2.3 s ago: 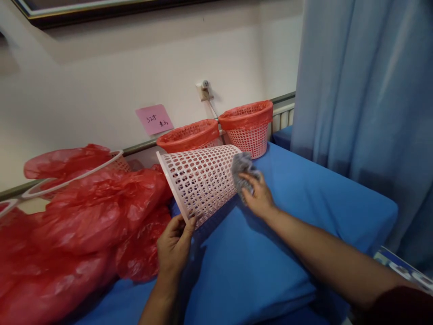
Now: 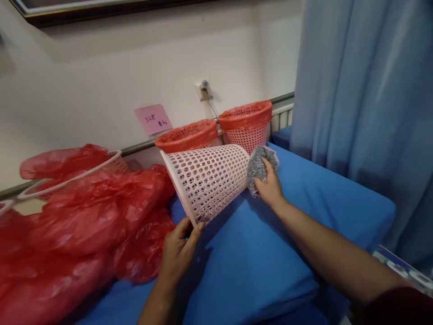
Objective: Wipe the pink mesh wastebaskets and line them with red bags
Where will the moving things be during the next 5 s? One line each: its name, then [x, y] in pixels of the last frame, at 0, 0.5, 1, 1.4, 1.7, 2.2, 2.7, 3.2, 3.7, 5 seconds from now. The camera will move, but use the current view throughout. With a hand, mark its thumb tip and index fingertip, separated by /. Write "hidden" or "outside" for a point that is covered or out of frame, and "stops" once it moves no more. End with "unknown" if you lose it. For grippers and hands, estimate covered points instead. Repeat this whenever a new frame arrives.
pink mesh wastebasket: [206, 181] [204, 181] [205, 181] [207, 180] [204, 180] [208, 177] [212, 174] [205, 178] [199, 183] [186, 201]
gray cleaning cloth: [261, 169] [239, 175] [243, 169] [231, 178] [252, 169] [255, 169] [203, 215] [249, 168] [247, 168] [277, 219]
left hand: [203, 223]/[204, 223] [195, 219]/[197, 217] [211, 227]/[213, 220] [206, 224]/[208, 218] [204, 221]/[206, 217] unknown
right hand: [253, 180]/[257, 158] [244, 194]/[241, 173] [243, 190]/[243, 169] [240, 196]/[233, 179] [248, 186]/[247, 167] [252, 180]/[252, 163] [221, 234]/[208, 229] [246, 188]/[240, 168] [248, 187]/[243, 171] [282, 230]/[272, 202]

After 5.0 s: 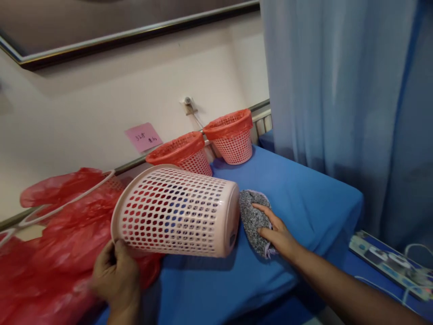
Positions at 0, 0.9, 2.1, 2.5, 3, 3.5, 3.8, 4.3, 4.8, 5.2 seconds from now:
pink mesh wastebasket: [177, 212] [192, 192] [189, 195] stops
gray cleaning cloth: [256, 221] [251, 194] [249, 207] [248, 208] [247, 211] [251, 227] [249, 223] [249, 218] [249, 204] [249, 200]
left hand: [123, 240]/[123, 234] [216, 200]/[208, 182] [217, 201]/[208, 183] [217, 201]/[209, 183] [217, 202]/[208, 184] stops
right hand: [260, 231]/[252, 206] [251, 202]/[245, 186] [247, 209]/[242, 194] [248, 212]/[242, 194] [248, 217]/[240, 196] [252, 232]/[243, 214] [249, 228]/[240, 208] [247, 220]/[241, 205] [249, 206]/[244, 193] [248, 203]/[243, 190]

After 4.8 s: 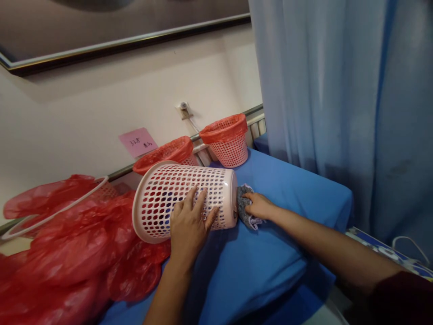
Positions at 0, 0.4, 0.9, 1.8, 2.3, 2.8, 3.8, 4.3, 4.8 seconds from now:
gray cleaning cloth: [247, 206] [247, 202] [246, 188] [249, 209] [245, 204] [242, 198] [243, 176] [247, 192] [253, 196]
left hand: [215, 207]/[205, 190] [215, 207]/[205, 190] [216, 207]/[205, 190] [216, 208]/[205, 191] [216, 208]/[205, 191] [215, 208]/[205, 192] [217, 212]/[208, 195] [216, 219]/[212, 202] [216, 235]/[215, 219]
right hand: [247, 208]/[241, 195] [246, 205]/[240, 192] [247, 196]/[241, 180] [249, 217]/[243, 198] unknown

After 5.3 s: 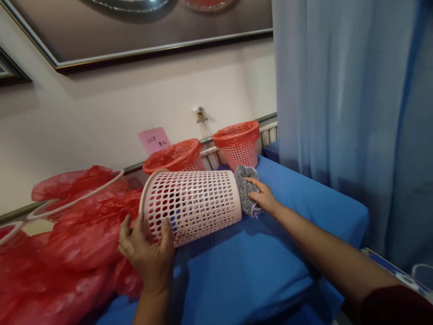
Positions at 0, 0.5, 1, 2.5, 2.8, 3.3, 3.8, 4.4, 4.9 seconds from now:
pink mesh wastebasket: [191, 205] [188, 209] [196, 203] [241, 210] [232, 207] [246, 194] [239, 193] stops
gray cleaning cloth: [248, 190] [248, 179] [264, 199] hidden [297, 227] [245, 228] [251, 214] [244, 215] [250, 206]
left hand: [166, 219]/[144, 211] [153, 228]/[142, 227] [175, 233]/[174, 228] [188, 223]/[185, 219] [190, 219]/[187, 212] [233, 242]/[231, 233] [219, 233]/[218, 235] [224, 234]/[224, 233] [216, 229]/[216, 230]
right hand: [248, 198]/[240, 183] [251, 188]/[245, 170] [262, 194]/[262, 189] unknown

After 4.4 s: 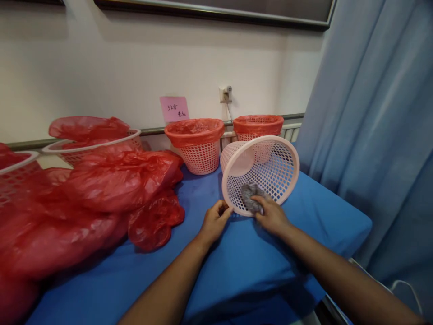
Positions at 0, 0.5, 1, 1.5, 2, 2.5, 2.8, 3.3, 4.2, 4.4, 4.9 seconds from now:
gray cleaning cloth: [252, 199] [259, 192] [271, 195] [249, 207] [245, 208] [255, 198] [256, 204] [253, 212] [244, 213] [274, 197] [270, 195]
left hand: [235, 209]/[233, 209] [228, 203]/[226, 204] [227, 205]/[227, 210] [229, 207]/[228, 210] [236, 213]/[236, 210] [239, 217]/[240, 212] [241, 216]/[244, 216] [238, 215]/[241, 217] [238, 215]/[240, 213] [236, 207]/[235, 210] [234, 206]/[234, 211]
right hand: [258, 211]/[252, 196] [265, 206]/[259, 194] [273, 208]/[267, 195] [259, 222]/[248, 204] [249, 225]/[243, 204] [264, 218]/[250, 201] [264, 218]/[265, 193] [259, 227]/[251, 210] [260, 227]/[243, 213] [284, 208]/[269, 199] [281, 205]/[267, 198]

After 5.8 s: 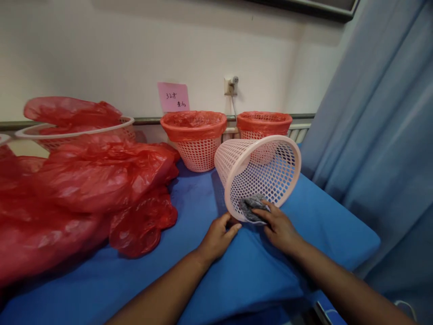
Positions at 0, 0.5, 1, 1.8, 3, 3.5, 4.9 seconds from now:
pink mesh wastebasket: [258, 175] [256, 173] [255, 174] [256, 174] [253, 169] [252, 177] [240, 175]
gray cleaning cloth: [254, 209] [265, 201] [282, 187] [264, 202] [218, 198] [236, 166] hidden
left hand: [240, 223]/[241, 220] [234, 215]/[236, 214] [231, 211]/[230, 218] [238, 217]/[238, 217] [232, 219]/[233, 218] [235, 218]/[233, 223] [237, 216]/[239, 218]
right hand: [268, 226]/[252, 211] [280, 214]/[265, 202] [291, 201]/[279, 192] [280, 217]/[264, 205] [236, 212]/[220, 207] [258, 179]/[236, 165] unknown

